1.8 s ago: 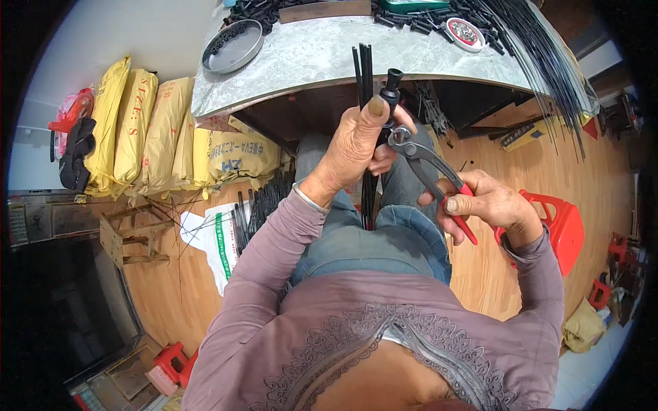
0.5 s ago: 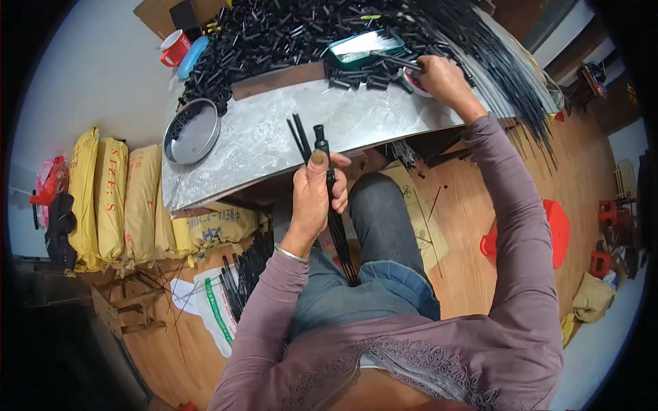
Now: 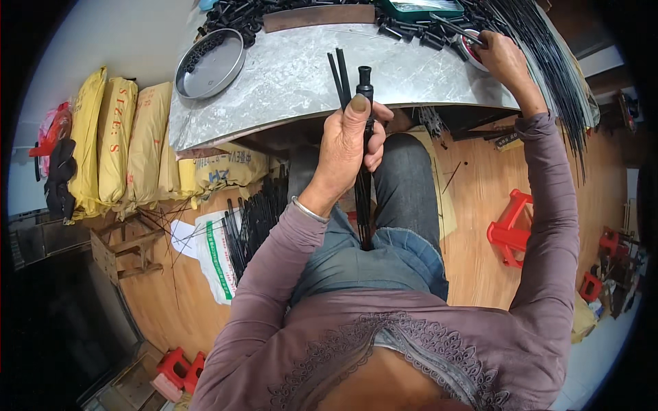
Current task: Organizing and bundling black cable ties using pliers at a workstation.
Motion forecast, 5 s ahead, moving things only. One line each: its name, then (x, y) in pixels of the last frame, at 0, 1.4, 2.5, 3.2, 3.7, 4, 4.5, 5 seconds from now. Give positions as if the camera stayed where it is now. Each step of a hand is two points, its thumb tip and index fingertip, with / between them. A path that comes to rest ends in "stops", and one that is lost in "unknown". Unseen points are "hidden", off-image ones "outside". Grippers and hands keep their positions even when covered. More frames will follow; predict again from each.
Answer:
red-handled pincer pliers: (469, 36) (493, 41) (432, 141) (408, 127) (434, 155) (433, 155) (438, 153) (439, 159)
bundle of thin black rods: (360, 149) (372, 189) (371, 198) (385, 215) (372, 202) stops
left hand: (357, 95)/(388, 120) (368, 139)/(396, 144) (372, 161)/(390, 146) (394, 183)/(399, 171) (376, 165)/(393, 139) (373, 162)/(393, 139) (377, 163)/(395, 139) (382, 167)/(402, 145)
right hand: (475, 44)/(482, 42) (482, 43)/(490, 52) (400, 154)/(377, 147) (394, 135)/(405, 131) (405, 169)/(389, 170) (404, 170)/(389, 171) (403, 169)/(392, 171) (407, 171)/(396, 172)

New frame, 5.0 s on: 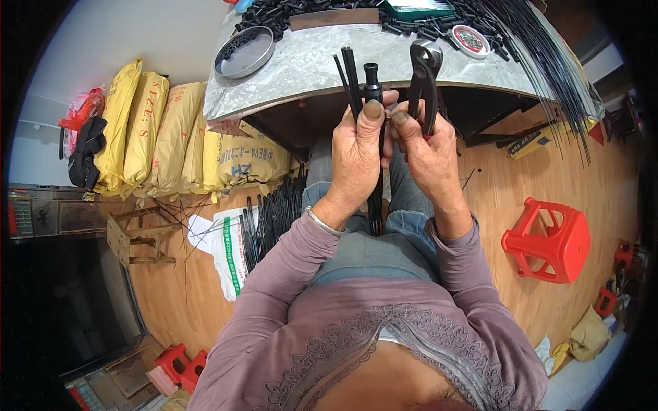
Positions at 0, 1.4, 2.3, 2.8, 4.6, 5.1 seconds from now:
red-handled pincer pliers: (423, 101) (425, 159) (433, 160) (434, 137) (407, 99) (411, 102)
bundle of thin black rods: (373, 144) (359, 133) (373, 137) (358, 136) (367, 136) (368, 136)
left hand: (374, 102)/(396, 100) (334, 80)/(389, 112) (358, 81)/(403, 127) (341, 79)/(386, 111) (359, 89)/(384, 93) (364, 89)/(388, 96)
right hand: (396, 108)/(390, 117) (427, 176)/(409, 168) (425, 169)/(438, 191) (427, 145)/(429, 142) (385, 90)/(385, 114) (390, 93)/(387, 115)

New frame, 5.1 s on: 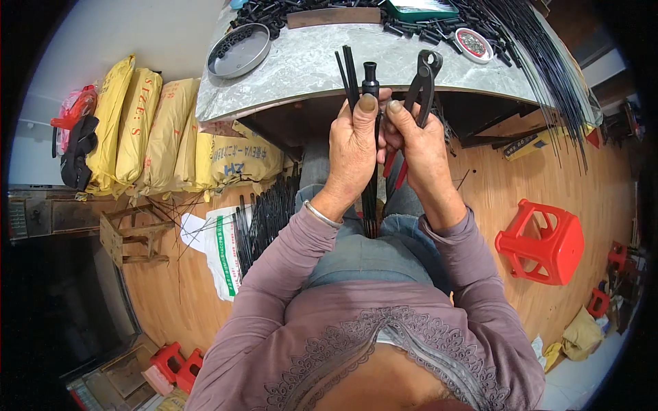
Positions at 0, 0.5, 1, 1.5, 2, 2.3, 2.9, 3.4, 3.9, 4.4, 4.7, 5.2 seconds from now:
red-handled pincer pliers: (415, 111) (419, 113) (431, 173) (440, 191) (434, 177) (447, 182) (448, 179) (415, 60) stops
bundle of thin black rods: (369, 144) (369, 147) (363, 146) (365, 149) (367, 152) (369, 152) (375, 152) (331, 144) (333, 102) (442, 159) (388, 163) (377, 179)
left hand: (367, 95)/(390, 101) (364, 96)/(395, 107) (355, 91)/(395, 123) unknown
right hand: (393, 99)/(389, 121) (384, 107)/(380, 109) (418, 181)/(410, 175) (427, 176)/(405, 185) (408, 181)/(420, 190) (424, 185)/(422, 189) (420, 186)/(429, 189) (379, 66)/(401, 52) (366, 166)/(356, 155) (414, 149)/(418, 150) (369, 165)/(381, 154) (375, 147)/(382, 151)

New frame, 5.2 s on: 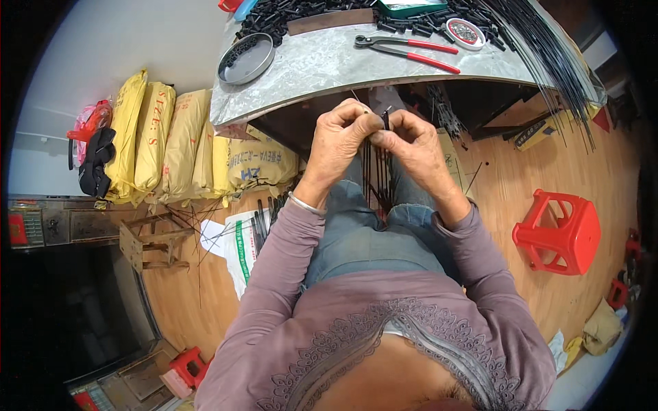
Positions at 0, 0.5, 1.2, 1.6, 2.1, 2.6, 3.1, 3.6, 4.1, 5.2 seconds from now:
bundle of thin black rods: (378, 164) (381, 165) (386, 157) (390, 159) (381, 156) (363, 132) (359, 124) (361, 121) (376, 130) (378, 127)
small round black plastic cap: hidden hidden hidden hidden hidden hidden hidden (339, 60) (359, 71) (361, 67)
left hand: (377, 118)/(377, 127) (357, 101)/(373, 119) (375, 106)/(376, 94) (385, 111)/(383, 107) (395, 111)/(387, 104) (291, 56)/(287, 46) (252, 49)/(248, 45) (331, 47)/(343, 51) (351, 59)/(366, 64) (357, 57)/(362, 60)
right hand: (375, 134)/(383, 138) (382, 141)/(385, 146) (396, 123)/(390, 129) (387, 130)/(389, 133) (378, 141)/(379, 126) (365, 127)/(363, 121) (359, 119)/(357, 115) (357, 106)/(356, 111) (373, 108)/(368, 114) (366, 103)/(366, 113)

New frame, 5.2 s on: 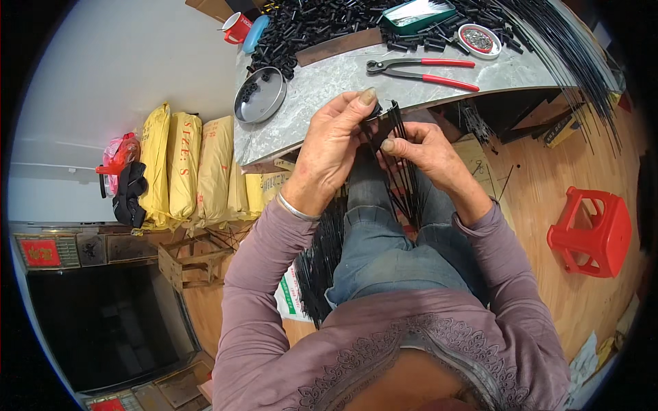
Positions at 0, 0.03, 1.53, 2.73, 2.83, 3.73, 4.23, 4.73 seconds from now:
bundle of thin black rods: (397, 169) (397, 169) (406, 175) (413, 191) (415, 193) (410, 193) stops
small round black plastic cap: (373, 108) (374, 108) (381, 114) (400, 135) (400, 135) (388, 124) (392, 132) (377, 134)
left hand: (367, 98)/(373, 98) (368, 98)/(373, 99) (384, 121)/(383, 100) (397, 139)/(403, 123) (399, 145)/(408, 128) (394, 132)/(388, 115) (406, 145)/(396, 125) (394, 147)/(389, 128)
right hand: (383, 143)/(385, 151) (383, 144)/(384, 150) (399, 127)/(393, 128) (404, 156)/(411, 164) (404, 163)/(412, 169) (392, 150)/(404, 159) (395, 156)/(404, 153) (402, 155)/(402, 152)

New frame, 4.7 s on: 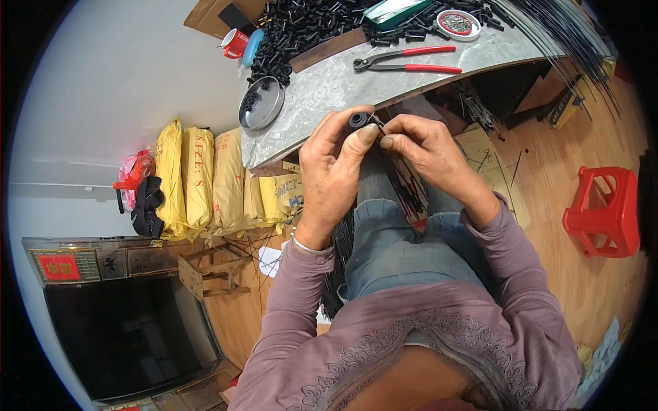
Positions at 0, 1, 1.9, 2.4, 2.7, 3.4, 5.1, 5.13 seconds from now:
red-handled pincer pliers: (405, 61) (405, 61) (405, 61) (405, 61) (405, 61) (408, 60) (405, 186) (406, 185)
bundle of thin black rods: (399, 177) (393, 184) (377, 189) (378, 194) (379, 191) (368, 190) (365, 204) (366, 203)
small round black plastic cap: (359, 120) (362, 129) hidden hidden hidden (345, 145) stops
left hand: (374, 130)/(370, 114) (384, 141)/(384, 133) (330, 126)/(366, 133) (333, 125)/(365, 131) (332, 125)/(365, 131) (320, 140)/(363, 148) (314, 136)/(367, 150) (316, 135)/(368, 149)
right hand: (389, 139)/(390, 138) (391, 155)/(394, 160) (358, 137)/(358, 117) (373, 125)/(381, 151) (379, 128)/(381, 118) (415, 67)/(419, 53) (428, 203)/(430, 201) (430, 209)/(432, 204)

